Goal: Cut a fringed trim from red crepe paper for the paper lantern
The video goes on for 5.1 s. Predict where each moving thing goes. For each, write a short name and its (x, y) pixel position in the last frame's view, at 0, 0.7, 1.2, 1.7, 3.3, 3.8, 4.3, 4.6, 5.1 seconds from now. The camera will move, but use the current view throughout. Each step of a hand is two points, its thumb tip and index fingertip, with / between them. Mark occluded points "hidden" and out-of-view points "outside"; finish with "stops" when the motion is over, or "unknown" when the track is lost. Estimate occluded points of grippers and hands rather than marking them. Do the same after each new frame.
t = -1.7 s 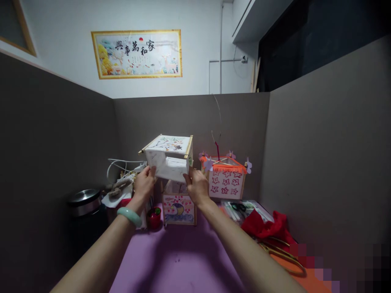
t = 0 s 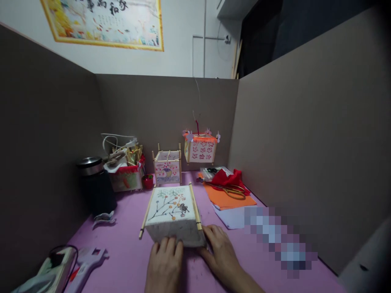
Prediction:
white painted paper lantern with wooden rods: (173, 215) (156, 224) (130, 232) (129, 231) (170, 206) (166, 205) (167, 196) (168, 195) (166, 193)
square white panel with tree drawing: hidden hidden (168, 237) (162, 220) (212, 213) stops
left hand: (175, 250)/(181, 241) (163, 247)/(170, 238) (164, 246)/(166, 245) (169, 239)/(167, 248) (156, 211)/(157, 229) (151, 203)/(152, 205) (149, 188)/(149, 188) (148, 187)/(149, 187) (135, 181)/(141, 184)
right hand: (200, 246)/(198, 229) (181, 214)/(177, 212) (178, 201)/(174, 202) (161, 207)/(157, 203) unknown

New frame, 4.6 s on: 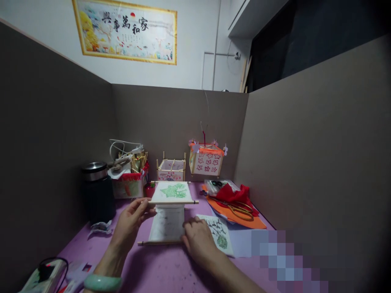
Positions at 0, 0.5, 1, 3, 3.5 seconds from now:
white painted paper lantern with wooden rods: (170, 210) (168, 207) (167, 198) (169, 196) (169, 202)
left hand: (149, 200)/(151, 200) (138, 191)/(143, 194) (144, 169)/(141, 170) (145, 140)/(142, 138) (110, 153)/(103, 143)
right hand: (185, 235)/(185, 231) (179, 197)/(174, 203) (177, 193)/(170, 204) (177, 191)/(170, 202) (179, 188)/(172, 199)

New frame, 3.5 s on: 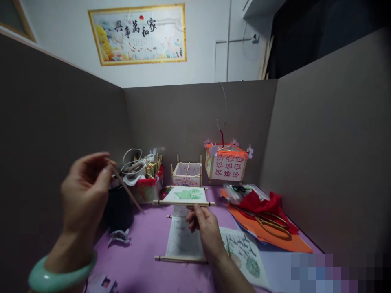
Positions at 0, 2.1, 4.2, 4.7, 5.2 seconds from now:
thin wooden stick: hidden hidden hidden (147, 227) (172, 214)
left hand: (117, 166)/(109, 155) (155, 156)/(152, 156) unknown
right hand: (197, 202)/(189, 214) (192, 206)/(186, 211) (193, 205)/(189, 213) (192, 209)/(189, 211) (190, 210)/(187, 208)

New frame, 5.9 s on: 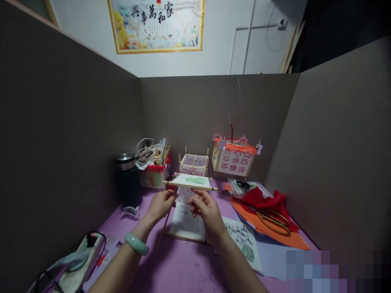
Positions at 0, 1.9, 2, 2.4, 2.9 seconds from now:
white painted paper lantern with wooden rods: (189, 205) (189, 199) (190, 196) stops
thin wooden stick: (165, 224) hidden hidden (173, 177) hidden
left hand: (177, 194)/(178, 200) (184, 187)/(182, 189) unknown

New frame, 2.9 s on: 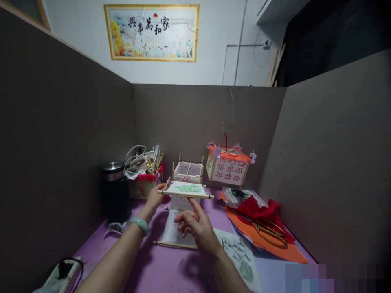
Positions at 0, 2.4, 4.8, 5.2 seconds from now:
square white panel with tree drawing: (239, 259) (239, 259) (232, 281) (224, 251)
right hand: (184, 212)/(186, 197) (175, 226)/(174, 210) (254, 281)/(248, 282) (241, 253)/(234, 251)

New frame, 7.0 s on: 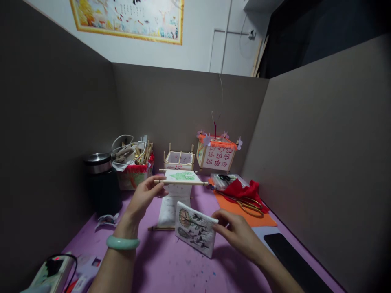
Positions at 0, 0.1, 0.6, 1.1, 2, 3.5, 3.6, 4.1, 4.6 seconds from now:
white painted paper lantern with wooden rods: (177, 193) (177, 192) (180, 188) (179, 195) (178, 196) (177, 197) (176, 197) (176, 198) (180, 206)
square white panel with tree drawing: (195, 229) (196, 228) (182, 209) (177, 211) (175, 211) (175, 213) (173, 213) (173, 213) (189, 215)
left hand: (167, 183)/(166, 178) (167, 182)/(166, 178) (166, 184)/(165, 180) (166, 191)/(164, 186) (162, 194)/(160, 193) (160, 196)/(158, 196) (158, 196)/(156, 196) (153, 229)/(153, 228) (164, 207)/(170, 201)
right hand: (215, 225)/(212, 225) (212, 231)/(208, 227) (198, 215)/(192, 211) (193, 214)/(187, 212) (191, 214)/(188, 216) (186, 200)/(180, 193) (178, 200)/(174, 198) (182, 196)/(177, 198) (211, 206)/(206, 203)

